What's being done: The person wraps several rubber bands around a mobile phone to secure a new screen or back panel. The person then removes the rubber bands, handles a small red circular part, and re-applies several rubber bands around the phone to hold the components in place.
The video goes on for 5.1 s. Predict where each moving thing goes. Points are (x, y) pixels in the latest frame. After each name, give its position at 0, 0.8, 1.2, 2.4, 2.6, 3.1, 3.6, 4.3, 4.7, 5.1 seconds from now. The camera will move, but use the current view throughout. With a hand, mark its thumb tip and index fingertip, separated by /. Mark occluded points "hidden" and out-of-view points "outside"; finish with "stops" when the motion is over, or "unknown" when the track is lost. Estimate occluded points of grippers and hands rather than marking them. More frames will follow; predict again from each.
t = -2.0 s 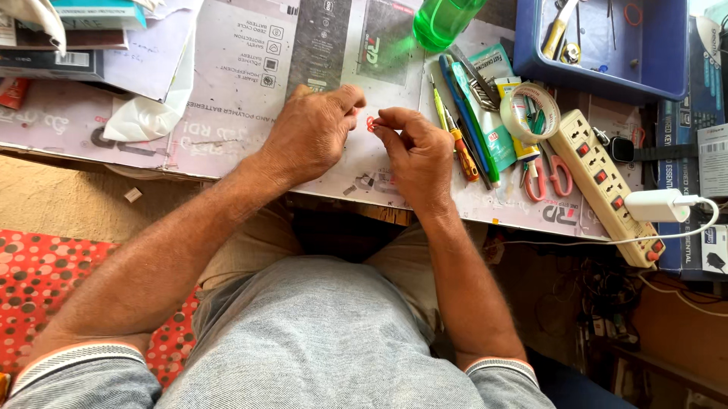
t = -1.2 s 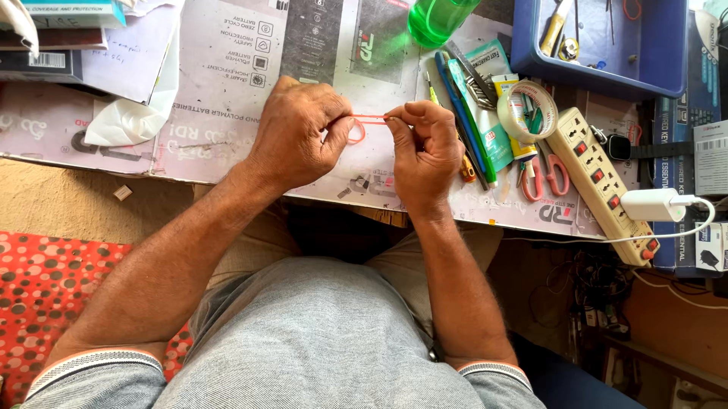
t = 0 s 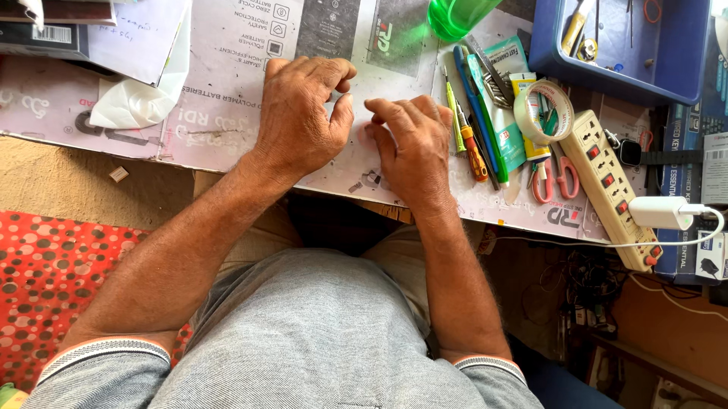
teal smartphone wrapped in rubber bands: hidden hidden hidden (577, 171) (577, 171) (462, 124) (451, 119) (396, 97) (375, 139) (386, 147)
thin red rubber band: (366, 123) (377, 133) (377, 133) (377, 133) (377, 133) (377, 133) hidden hidden hidden hidden
left hand: (345, 100)/(352, 77) (346, 98)/(353, 85) (352, 98)/(358, 88) (423, 173)/(420, 110) (475, 133)/(454, 62) (373, 107)/(348, 66) (394, 133)/(385, 96) (357, 22)/(427, 37) (329, 37)/(408, 70) (360, 59)/(417, 91)
right hand: (365, 125)/(368, 103) (400, 109)/(408, 100) (393, 114)/(405, 104) (376, 134)/(395, 112) (377, 130)/(385, 124) (427, 155)/(491, 105) (425, 157)/(488, 107) (389, 156)/(446, 117) (412, 159)/(415, 135) (420, 151)/(427, 142)

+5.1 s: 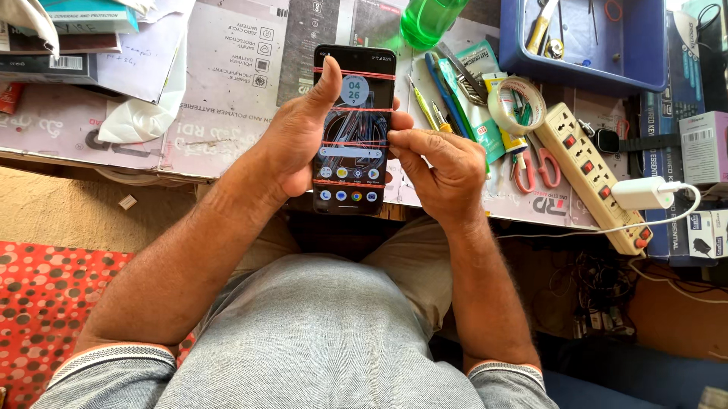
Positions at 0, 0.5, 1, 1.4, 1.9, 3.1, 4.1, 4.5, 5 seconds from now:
teal smartphone wrapped in rubber bands: (351, 131) (357, 129) (330, 111) (329, 115) (318, 94) (318, 118) (322, 125) (322, 125) (316, 123)
thin red rubber band: hidden hidden hidden hidden hidden (379, 137) (372, 106) (371, 119) (354, 97)
left hand: (324, 62)/(384, 91) (323, 58)/(386, 90) (258, 48)/(366, 69) (254, 56)/(363, 77) (280, 29)/(347, 51) (322, 98)/(308, 77) (349, 80)/(345, 84) (347, 120)/(350, 111) (301, 103)/(280, 81)
right hand: (393, 143)/(397, 133) (398, 153)/(398, 137) (341, 215)/(354, 150) (341, 210)/(354, 154) (368, 180)/(366, 144) (385, 131)/(380, 113) (403, 126)/(397, 117) (389, 131)/(369, 115) (351, 111)/(355, 89)

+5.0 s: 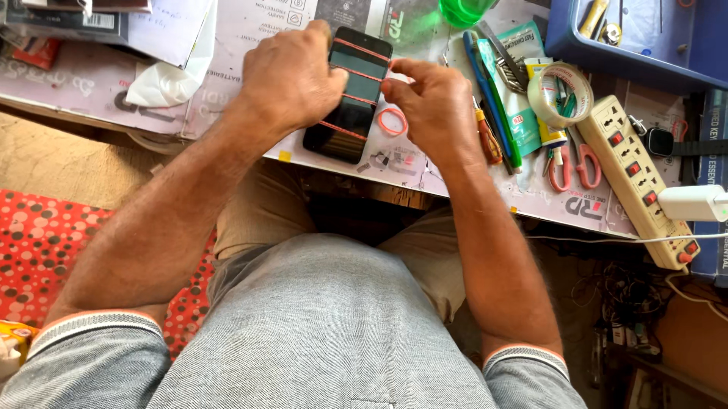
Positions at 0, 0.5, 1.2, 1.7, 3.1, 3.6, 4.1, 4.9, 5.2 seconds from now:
teal smartphone wrapped in rubber bands: (348, 94) (352, 78) (381, 84) (381, 85) (359, 49) outside outside outside outside
thin red rubber band: (390, 68) (382, 59) (419, 86) (409, 58) (379, 53) (356, 14) (375, 94) (379, 92) (374, 96)
left hand: (334, 72)/(314, 48) (363, 57)/(346, 39) (371, 101)/(373, 62) (384, 99)/(403, 30) (350, 29)/outside outside outside outside outside
right hand: (385, 83)/(393, 60) (377, 79)/(388, 45) (402, 96)/(438, 49) (378, 112)/(417, 40) (368, 145)/(359, 142) (369, 183)/(393, 181) (379, 261)/(405, 249) (410, 278)/(419, 256) (485, 276)/(460, 251)

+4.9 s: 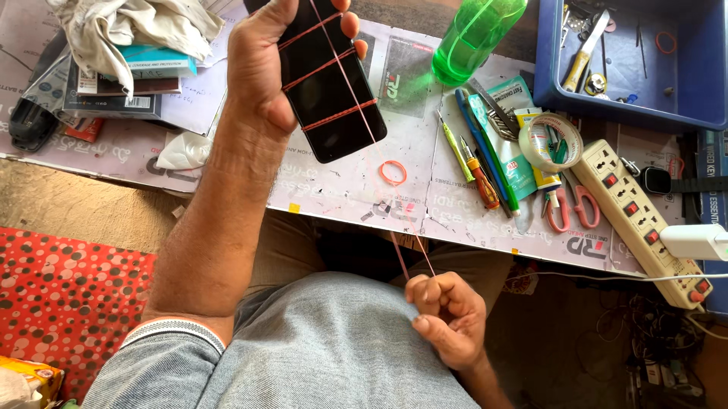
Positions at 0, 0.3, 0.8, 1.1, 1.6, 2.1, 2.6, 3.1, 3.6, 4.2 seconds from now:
teal smartphone wrapped in rubber bands: (318, 66) (310, 68) (313, 69) (310, 49) (311, 22) (305, 46) (438, 288) (415, 287) (270, 109) (278, 72)
thin red rubber band: (378, 153) (372, 159) (398, 163) (397, 147) (397, 141) (401, 166) (448, 240) (451, 242) (363, 168) (376, 138)
left hand: outside outside outside/(303, 4) outside outside outside (419, 385)/(482, 392) (331, 361)/(373, 340) (176, 78)/(219, 25) outside
right hand: (417, 319)/(426, 297) (488, 316)/(464, 292) (539, 308)/(468, 232) (531, 304)/(472, 247) (540, 305)/(481, 240) (551, 296)/(483, 224) (508, 254)/(436, 193) (539, 264)/(476, 191) (548, 319)/(490, 276) (566, 314)/(497, 271)

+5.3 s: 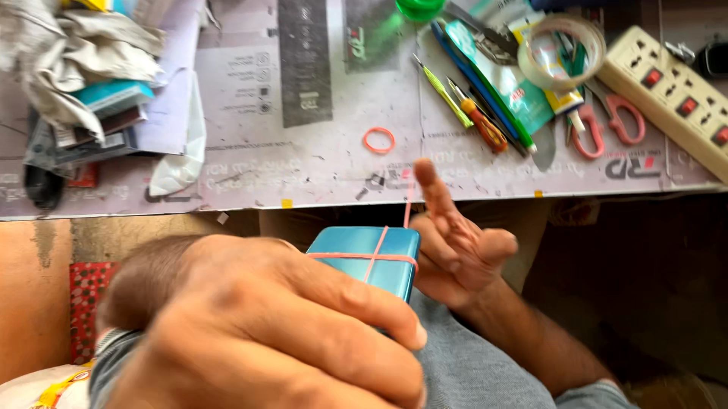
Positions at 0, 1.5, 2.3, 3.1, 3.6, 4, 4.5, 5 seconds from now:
teal smartphone wrapped in rubber bands: (353, 290) (380, 242) (384, 223) (363, 221) (336, 194) (322, 205) (315, 211) (301, 215)
thin red rubber band: (407, 216) (389, 206) (401, 208) (379, 216) (354, 170) (340, 185) (331, 199) (312, 206)
left hand: outside/(364, 408) (402, 331)/(440, 302) (357, 186)/(348, 128) (362, 174)/(365, 158) (319, 156)/(311, 129) (298, 174)/(284, 149) (283, 192)/(262, 162) (260, 204)/(224, 180)
right hand: (520, 244)/(420, 169) (393, 194)/(380, 141) (405, 175)/(393, 129) (405, 228)/(382, 198) (405, 282)/(393, 203) (400, 288)/(386, 207) (407, 288)/(399, 216) (400, 260)/(440, 215)

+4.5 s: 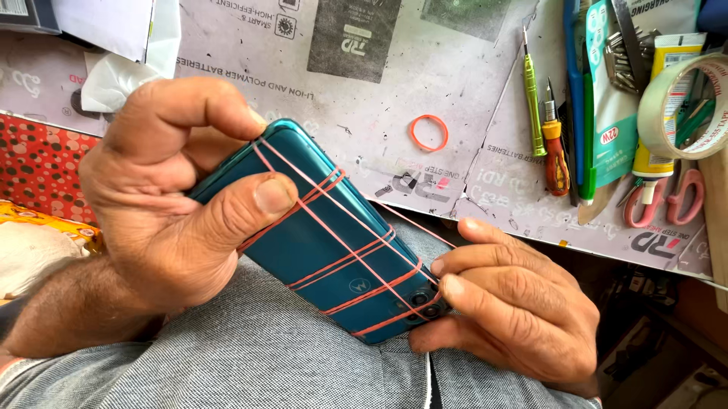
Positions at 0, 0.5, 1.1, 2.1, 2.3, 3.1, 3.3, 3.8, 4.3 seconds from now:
teal smartphone wrapped in rubber bands: (323, 231) (303, 242) (322, 233) (359, 149) (348, 137) (370, 136) (373, 134) (372, 136) (388, 145)
thin red rubber band: (350, 218) (322, 230) (342, 225) (372, 141) (352, 122) (379, 127) (382, 126) (386, 128) (405, 139)
left hand: (275, 185)/(242, 117) (233, 199)/(166, 138) (253, 197)/(201, 139) (287, 73)/(262, 46) (274, 56)/(253, 28) (313, 51)/(296, 30) (315, 50)/(299, 26) (326, 51)/(309, 26) (362, 121)/(323, 72)
right hand: (417, 352)/(445, 280) (418, 316)/(510, 317) (431, 302)/(515, 314) (469, 238)/(507, 246) (506, 208)/(538, 213) (453, 210)/(475, 170) (452, 207)/(474, 173) (459, 212)/(476, 180) (454, 196)/(463, 147)

